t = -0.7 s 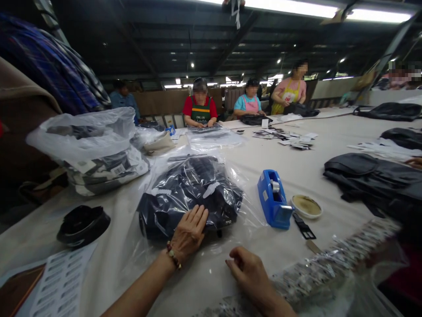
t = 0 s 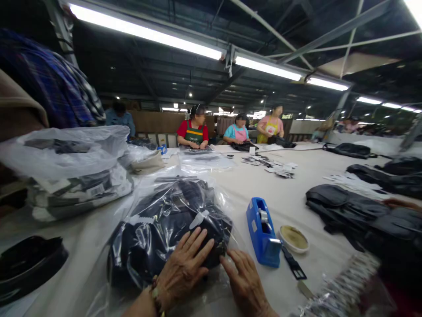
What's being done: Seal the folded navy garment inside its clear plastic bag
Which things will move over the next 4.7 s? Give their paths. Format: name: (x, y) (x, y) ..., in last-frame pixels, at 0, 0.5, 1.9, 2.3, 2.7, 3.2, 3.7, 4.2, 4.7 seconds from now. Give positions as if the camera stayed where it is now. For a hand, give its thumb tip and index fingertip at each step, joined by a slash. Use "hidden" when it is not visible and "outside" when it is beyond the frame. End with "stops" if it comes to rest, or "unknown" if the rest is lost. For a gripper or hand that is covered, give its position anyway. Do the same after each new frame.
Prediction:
navy garment in clear plastic bag: (170, 231) (174, 230) (174, 229) (174, 231) (174, 229) (172, 230) (171, 232) (172, 226) (173, 220)
left hand: (203, 264)/(212, 243) (208, 272)/(216, 243) (209, 274)/(216, 243) (208, 274)/(216, 244) (205, 276)/(215, 244) (201, 266)/(215, 244) (199, 262)/(215, 243) unknown
right hand: (236, 270)/(221, 259) (236, 297)/(221, 285) (234, 286)/(227, 281) (222, 273)/(222, 279) (221, 261)/(222, 269) (241, 258)/(238, 263) (253, 247)/(249, 248) (266, 241)/(255, 237) (297, 195)/(292, 191)

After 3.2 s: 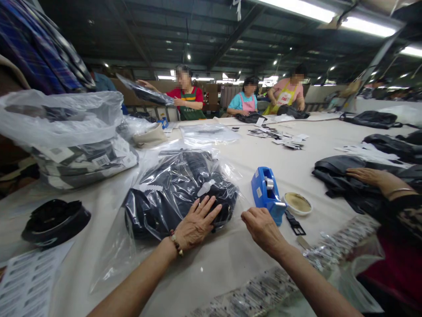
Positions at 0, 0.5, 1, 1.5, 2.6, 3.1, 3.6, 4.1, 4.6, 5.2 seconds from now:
navy garment in clear plastic bag: (179, 195) (179, 197) (179, 191) (180, 186) (177, 192) (179, 193) (177, 195) (178, 195) stops
right hand: (245, 218)/(243, 222) (258, 209)/(254, 210) (271, 204)/(261, 201) (314, 157)/(308, 154) unknown

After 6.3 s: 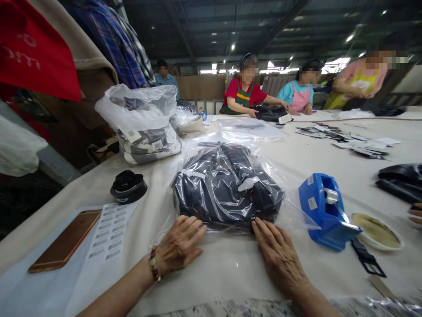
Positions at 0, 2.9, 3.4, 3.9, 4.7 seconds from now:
navy garment in clear plastic bag: (226, 185) hidden (220, 187) (220, 190) (206, 190)
right hand: (268, 242)/(254, 223) (351, 243)/(340, 247) (349, 272)/(348, 271) (226, 261)/(236, 269) (190, 212)/(192, 220)

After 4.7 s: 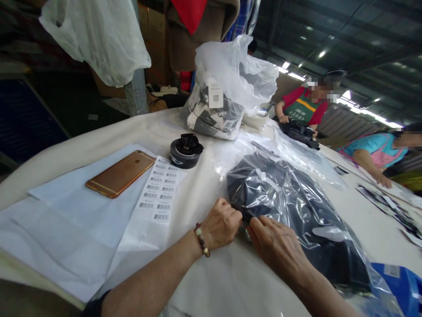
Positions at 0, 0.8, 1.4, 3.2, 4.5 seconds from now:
navy garment in clear plastic bag: (290, 216) (291, 216) (294, 211) (360, 302) (279, 244)
left hand: (240, 220)/(236, 226) (238, 218)/(237, 225) (238, 215)/(237, 225) (349, 289)/(353, 256) (282, 226)/(282, 209)
right hand: (254, 225)/(254, 235) (255, 226)/(259, 232) (261, 216)/(270, 211) outside (291, 224)/(290, 210)

